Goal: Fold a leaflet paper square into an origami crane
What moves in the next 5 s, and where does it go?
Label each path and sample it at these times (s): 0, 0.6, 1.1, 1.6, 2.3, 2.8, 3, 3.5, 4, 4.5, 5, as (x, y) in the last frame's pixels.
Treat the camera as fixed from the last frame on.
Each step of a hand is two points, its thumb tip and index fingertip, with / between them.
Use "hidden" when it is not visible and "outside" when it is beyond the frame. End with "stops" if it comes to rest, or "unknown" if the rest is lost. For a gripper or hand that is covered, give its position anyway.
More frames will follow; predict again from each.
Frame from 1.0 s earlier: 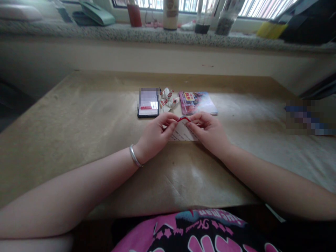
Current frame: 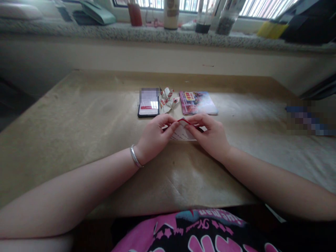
left hand: (179, 124)/(176, 128) (179, 124)/(175, 129) (181, 124)/(179, 126) (180, 125)/(178, 127) (180, 126)/(178, 128) (177, 126)/(175, 130) (177, 125)/(174, 129) (180, 135)/(182, 128) (181, 139)/(183, 131) (183, 143)/(185, 140) (177, 143)/(188, 140)
right hand: (187, 127)/(186, 124) (188, 126)/(181, 122) (186, 128)/(180, 126) (184, 127)/(182, 124) (183, 125)/(184, 127) (180, 122)/(181, 123) (179, 121)/(179, 123) (181, 116)/(182, 119) stops

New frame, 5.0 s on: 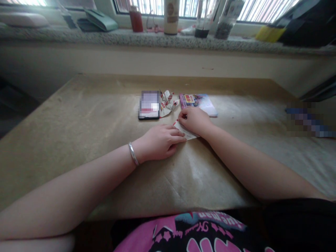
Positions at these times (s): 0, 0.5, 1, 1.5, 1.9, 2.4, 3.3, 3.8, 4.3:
left hand: (176, 145)/(187, 142) (177, 146)/(188, 142) (177, 146)/(187, 142) (177, 145)/(186, 143) (177, 145)/(186, 143) (177, 145)/(185, 143) (179, 142)/(185, 143) (179, 141)/(185, 143) (166, 141)/(174, 144)
right hand: (180, 118)/(181, 121) (189, 131)/(188, 133) (191, 141)/(187, 144) (198, 140)/(194, 143) (203, 139)/(200, 141) (209, 138)/(205, 140) (214, 129)/(210, 132) (195, 140)/(190, 143) (196, 141)/(190, 144)

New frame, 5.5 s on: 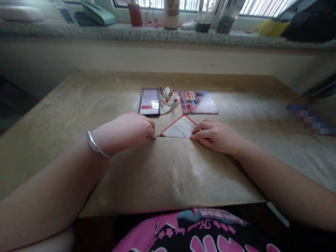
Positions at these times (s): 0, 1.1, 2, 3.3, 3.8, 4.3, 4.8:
printed leaflet paper square: (183, 128) (183, 127) (184, 126) (179, 122) stops
left hand: (147, 134)/(153, 141) (176, 136)/(175, 136) (183, 131)/(176, 135) (173, 125)/(169, 128) stops
right hand: (198, 138)/(192, 141) (190, 138)/(186, 135) (191, 132)/(190, 133) (199, 129)/(199, 129) (202, 128)/(201, 128) (208, 127)/(206, 127) (210, 126)/(209, 126)

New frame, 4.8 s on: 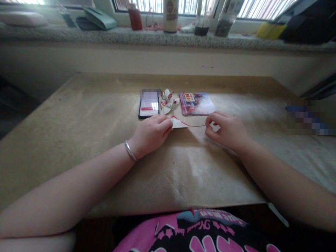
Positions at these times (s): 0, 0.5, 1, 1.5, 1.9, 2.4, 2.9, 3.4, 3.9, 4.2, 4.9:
printed leaflet paper square: (177, 124) (181, 125) (182, 126) (184, 126) (185, 126) (189, 125) (191, 125) (187, 131) (180, 136) (182, 136) (186, 136)
left hand: (171, 127)/(169, 130) (177, 129)/(172, 131) (182, 132)/(177, 134) (177, 129)/(172, 132) (173, 128)/(168, 130) (168, 125)/(163, 128) (163, 124)/(160, 126) (167, 128)/(165, 129) (169, 131)/(174, 127) (170, 131)/(174, 126) (172, 135)/(176, 132)
right hand: (210, 128)/(208, 127) (193, 130)/(194, 131) (188, 134)/(188, 136) (194, 132)/(193, 135) (198, 132)/(197, 135) (201, 131)/(201, 135) (203, 132)/(202, 135) (198, 138)/(198, 141) (191, 137)/(191, 139) (193, 132)/(192, 133) (194, 131)/(191, 132)

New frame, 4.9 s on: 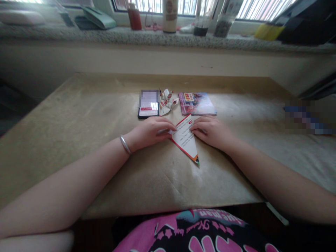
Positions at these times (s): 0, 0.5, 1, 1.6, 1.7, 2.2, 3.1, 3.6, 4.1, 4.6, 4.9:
printed leaflet paper square: (185, 137) (188, 138) (190, 138) (196, 140) (197, 140) (196, 139) (184, 138) (181, 136) (181, 135) (181, 132) (181, 131)
left hand: (172, 135)/(176, 133) (181, 140)/(183, 138) (178, 144)/(183, 143) (177, 146)/(184, 142) (176, 145)/(183, 142) (175, 141)/(179, 133) (163, 133)/(169, 135) (166, 142)/(172, 136) (170, 144)/(172, 144) (168, 140)/(169, 143) (166, 138)/(168, 141)
right hand: (193, 131)/(190, 132) (183, 140)/(187, 137) (196, 129)/(202, 136) (214, 132)/(224, 135) (213, 133)/(223, 135) (206, 127)/(202, 116) (196, 136)/(190, 134) (201, 140)/(192, 137) (198, 147)/(190, 142) (199, 144)/(193, 145) (195, 143)/(193, 143)

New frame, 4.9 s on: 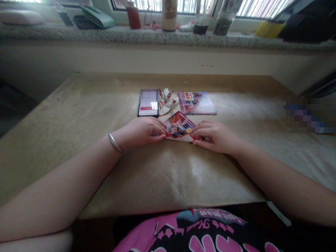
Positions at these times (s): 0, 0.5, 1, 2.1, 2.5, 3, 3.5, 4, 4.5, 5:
printed leaflet paper square: (181, 130) (183, 134) (184, 134) (184, 138) (182, 138) (181, 139) (180, 139) stops
left hand: (165, 137)/(167, 140) (173, 141)/(179, 139) (177, 135)/(180, 123) (179, 135)/(185, 124) (182, 127)/(182, 120) (183, 125)/(181, 126) (184, 125)/(179, 128) stops
right hand: (194, 143)/(192, 142) (198, 133)/(203, 138) (192, 127)/(194, 130) (187, 126)/(187, 127) (185, 126)/(186, 129) (182, 128)/(183, 130) (181, 129)/(181, 132) (180, 131)/(178, 135) (181, 131)/(181, 137) (182, 131)/(182, 138)

